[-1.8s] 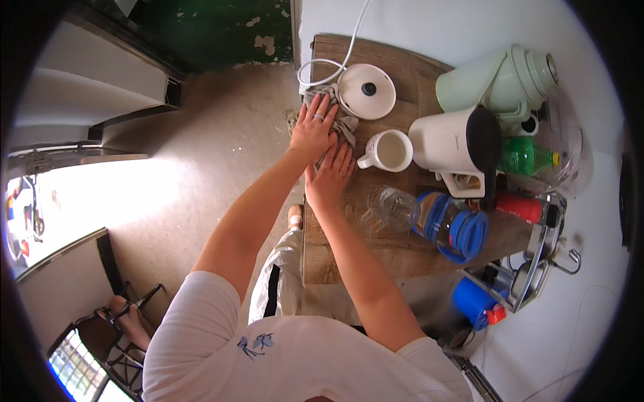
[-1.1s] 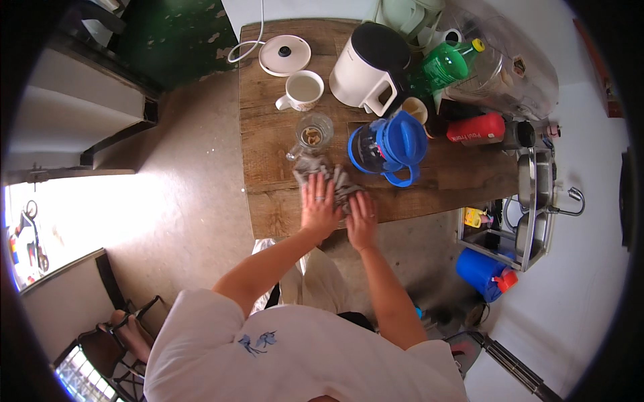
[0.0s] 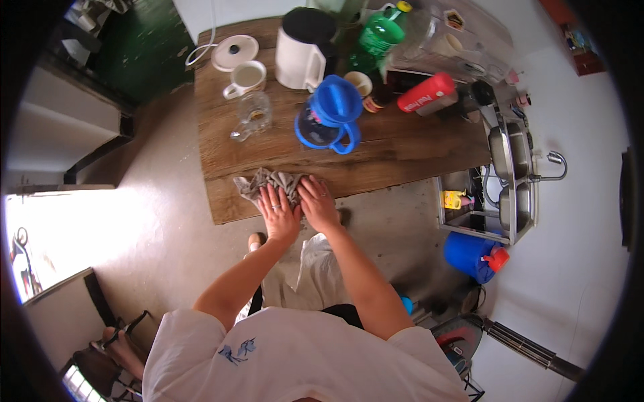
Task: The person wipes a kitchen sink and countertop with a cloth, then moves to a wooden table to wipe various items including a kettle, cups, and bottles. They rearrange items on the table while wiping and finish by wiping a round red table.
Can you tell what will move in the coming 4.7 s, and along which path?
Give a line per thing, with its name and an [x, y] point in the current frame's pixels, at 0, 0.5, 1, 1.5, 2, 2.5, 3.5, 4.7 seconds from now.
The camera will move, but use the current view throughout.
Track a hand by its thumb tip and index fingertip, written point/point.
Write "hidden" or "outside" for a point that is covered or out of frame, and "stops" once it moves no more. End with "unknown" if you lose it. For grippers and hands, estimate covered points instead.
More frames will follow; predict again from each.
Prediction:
grey cleaning cloth: [272, 187] [390, 138] [383, 159] [354, 166] [434, 142] [398, 156] [244, 166] [222, 109]
left hand: [298, 206]/[278, 188] [403, 160]/[396, 139] [385, 182]/[381, 163] [364, 186]/[352, 168] [450, 159]/[444, 142] [408, 173]/[400, 156] [255, 185]/[251, 167] [227, 124]/[231, 106]
right hand: [303, 200]/[299, 187] [405, 158]/[406, 144] [389, 173]/[395, 166] [369, 176]/[370, 164] [447, 154]/[444, 145] [404, 174]/[402, 153] [268, 197]/[262, 171] [206, 154]/[226, 125]

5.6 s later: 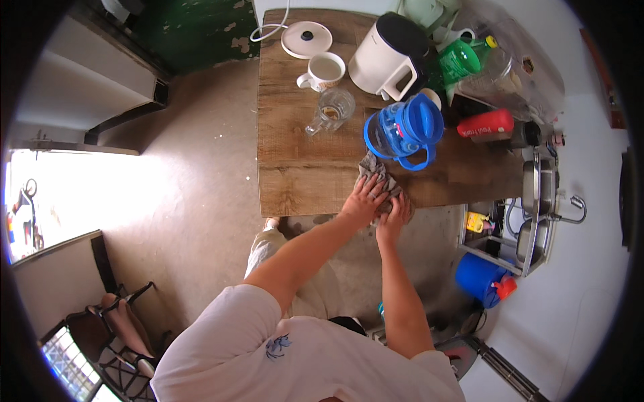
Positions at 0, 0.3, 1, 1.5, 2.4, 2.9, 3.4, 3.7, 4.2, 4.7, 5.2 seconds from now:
grey cleaning cloth: [382, 183] [323, 185] [379, 188] [429, 176] [496, 172] [498, 177] [452, 175] [419, 179] [375, 178] [311, 158] [300, 103]
left hand: [382, 214]/[386, 190] [324, 211]/[323, 185] [384, 212]/[392, 186] [426, 201]/[429, 180] [499, 194]/[499, 173] [500, 195]/[500, 178] [450, 189]/[447, 171] [412, 192]/[411, 175] [383, 179]/[362, 169] [315, 163]/[300, 145] [295, 106]/[292, 82]
right hand: [385, 211]/[391, 196] [332, 206]/[338, 185] [392, 193]/[393, 180] [431, 184]/[433, 173] [494, 184]/[496, 175] [498, 187]/[502, 171] [460, 195]/[457, 174] [430, 202]/[425, 180] [387, 210]/[379, 178] [320, 200]/[320, 162] [278, 135]/[296, 107]

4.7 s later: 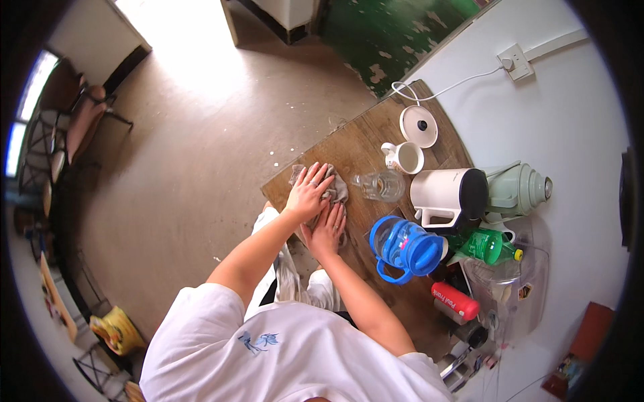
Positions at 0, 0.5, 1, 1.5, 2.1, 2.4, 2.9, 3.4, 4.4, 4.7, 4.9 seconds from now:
grey cleaning cloth: [328, 193] [364, 153] [338, 172] [354, 159] [357, 147] [366, 145] [366, 137] [376, 132] [378, 130] [372, 133] [359, 141]
round white kettle base with cord: [419, 127] [419, 127] [419, 127] [419, 127] [419, 127] [417, 131] [411, 125] [402, 96] [417, 113] [421, 119] [423, 117]
left hand: [327, 199]/[333, 177] [359, 151]/[376, 135] [334, 176]/[353, 161] [346, 160]/[363, 158] [397, 125]/[396, 114] [406, 118]/[402, 114] [402, 113]/[404, 111] [383, 84]/[379, 89] [400, 103]/[396, 108] [396, 117]/[398, 115] [368, 133]/[387, 126]
right hand: [300, 224]/[330, 202] [327, 154]/[359, 153] [302, 182]/[334, 178] [315, 151]/[346, 156] [332, 132]/[356, 132] [342, 125]/[364, 127] [341, 125]/[363, 126] [361, 120]/[381, 125] [355, 121]/[372, 122] [333, 129]/[356, 128] [318, 142]/[338, 139]

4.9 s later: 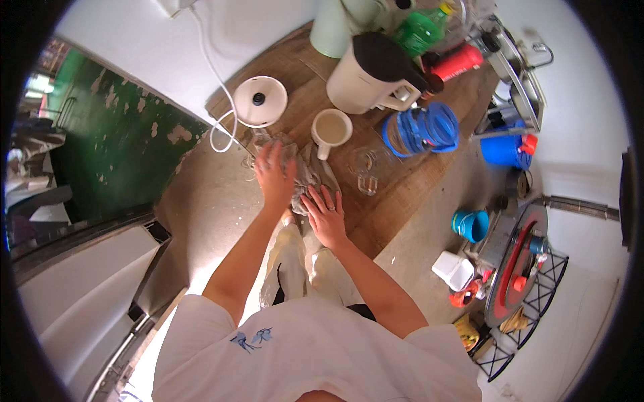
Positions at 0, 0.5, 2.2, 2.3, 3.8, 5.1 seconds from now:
grey cleaning cloth: [302, 173] [339, 210] [445, 114] [447, 112] [514, 190] [531, 209]
left hand: [290, 164]/[277, 144] [349, 233]/[346, 213] [452, 137]/[446, 118] [454, 133]/[449, 114] [514, 185]/[520, 189] [528, 202]/[531, 209]
right hand: [310, 215]/[305, 197] [358, 245]/[352, 234] [449, 119]/[448, 105] [451, 115]/[450, 102] [512, 192]/[512, 192] [530, 206]/[531, 213]

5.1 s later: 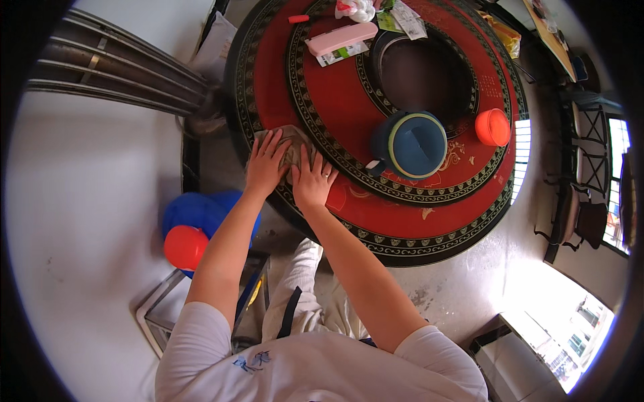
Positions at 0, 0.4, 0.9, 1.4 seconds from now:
grey cleaning cloth: [291, 147] [347, 217] [406, 218] [499, 170]
left hand: [288, 170]/[290, 146] [337, 238]/[343, 212] [387, 247]/[401, 225] [494, 190]/[498, 171]
right hand: [297, 170]/[306, 149] [352, 234]/[356, 215] [409, 222]/[425, 211] [499, 168]/[507, 161]

